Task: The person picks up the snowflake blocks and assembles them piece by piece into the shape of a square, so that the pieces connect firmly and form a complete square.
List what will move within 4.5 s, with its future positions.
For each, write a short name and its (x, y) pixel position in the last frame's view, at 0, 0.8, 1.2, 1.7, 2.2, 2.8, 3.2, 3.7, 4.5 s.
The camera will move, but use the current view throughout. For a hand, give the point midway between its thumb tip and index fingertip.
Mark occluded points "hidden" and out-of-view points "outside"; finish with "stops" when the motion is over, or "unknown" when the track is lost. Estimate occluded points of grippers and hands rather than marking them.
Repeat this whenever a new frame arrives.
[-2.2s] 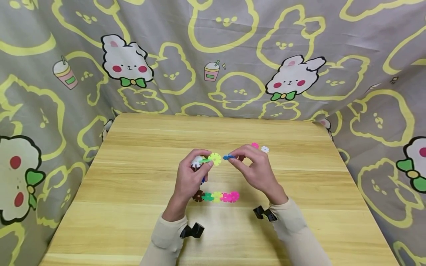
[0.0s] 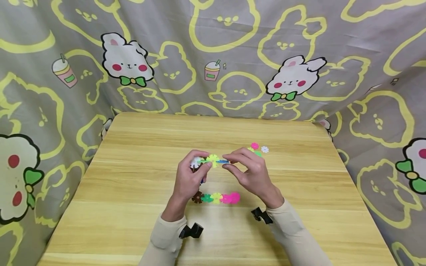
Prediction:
green snowflake block: (258, 154) (258, 154) (258, 154) (257, 154) (258, 155) (258, 158) (253, 158) (242, 153) (233, 160)
right hand: (225, 163) (256, 149) (256, 153) (257, 154) (258, 156) (258, 159) (256, 155) (244, 150) (234, 159)

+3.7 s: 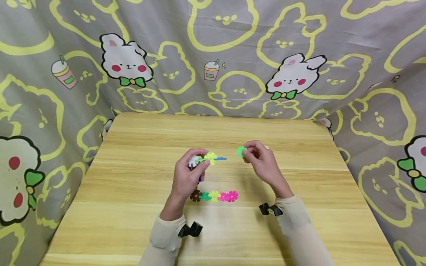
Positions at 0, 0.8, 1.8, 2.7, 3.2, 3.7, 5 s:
multicolored snowflake block chain: (201, 180) (200, 181) (202, 181) (204, 178) (204, 185) (205, 186) (214, 182)
blue snowflake block: (221, 158) (221, 159) (221, 160) (224, 158) (217, 164) (209, 159) (196, 151)
green snowflake block: (242, 152) (232, 159) (230, 161) (232, 156) (224, 160) (214, 154) (196, 144)
left hand: (208, 158) (208, 158) (209, 160) (212, 159) (221, 163) (213, 154) (194, 144)
right hand: (244, 150) (233, 158) (230, 160) (232, 154) (228, 158) (248, 144) (250, 151)

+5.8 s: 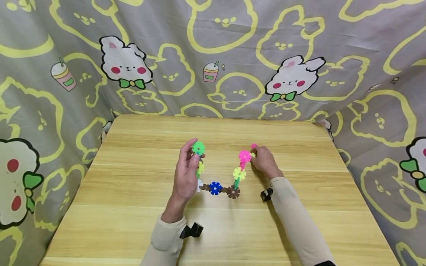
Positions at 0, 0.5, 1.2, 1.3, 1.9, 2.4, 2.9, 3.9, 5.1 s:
multicolored snowflake block chain: (216, 188) (216, 189) (217, 192) (217, 193) (220, 192) (220, 193) (219, 193) (222, 195) (216, 192)
blue snowflake block: (199, 156) (201, 157) (200, 160) (200, 161) (201, 164) (203, 166) (202, 167) (205, 167) (199, 166)
green snowflake block: (198, 149) (201, 149) (199, 151) (199, 151) (202, 155) (204, 156) (204, 156) (207, 157) (201, 156)
yellow snowflake block: (253, 154) (253, 143) (239, 143) (239, 144) (219, 156) (214, 158) (214, 159) (212, 161) (210, 158)
left hand: (197, 147) (199, 148) (196, 149) (196, 150) (200, 153) (201, 157) (202, 157) (207, 156) (200, 157)
right hand: (253, 156) (251, 144) (242, 146) (242, 146) (222, 159) (217, 161) (217, 163) (217, 164) (246, 140)

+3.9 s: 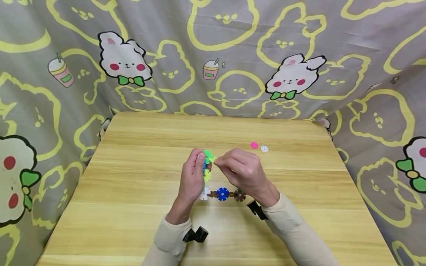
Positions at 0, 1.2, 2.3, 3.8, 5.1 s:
green snowflake block: (208, 156) (201, 155) (199, 156) (200, 155) (203, 156)
white snowflake block: (264, 149) (264, 149) (264, 149) (235, 150) (222, 157)
left hand: (207, 155) (200, 156) (199, 156) (199, 156) (202, 156)
right hand: (217, 163) (247, 139) (266, 148) (235, 149) (221, 157)

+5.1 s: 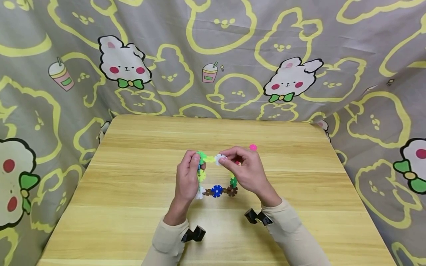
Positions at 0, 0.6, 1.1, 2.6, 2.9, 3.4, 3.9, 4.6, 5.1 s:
blue snowflake block: (200, 168) (200, 167) (201, 168) (191, 168) stops
green snowflake block: (202, 157) (203, 158) (203, 159) (192, 160) stops
yellow snowflake block: (210, 159) (211, 159) (211, 161) (200, 158) stops
white snowflake block: (221, 159) (221, 160) (220, 160) (209, 157) stops
pink snowflake block: (253, 147) (253, 147) (253, 147) (253, 147) (253, 147) (252, 147) (255, 150) (248, 142) (233, 147)
right hand: (219, 159) (219, 160) (219, 161) (247, 138) (257, 142) (252, 148) (256, 152) (247, 143) (234, 150)

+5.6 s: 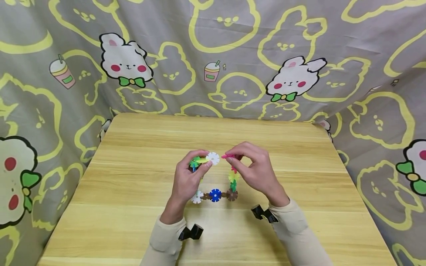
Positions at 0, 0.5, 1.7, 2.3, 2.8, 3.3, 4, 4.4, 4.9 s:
pink snowflake block: (228, 156) (226, 158) (223, 162) (221, 158) (224, 159) (224, 160) (227, 162) stops
right hand: (226, 159) (225, 161) (223, 164) (244, 150) (237, 158) (239, 159) (239, 160) (239, 161) (237, 164)

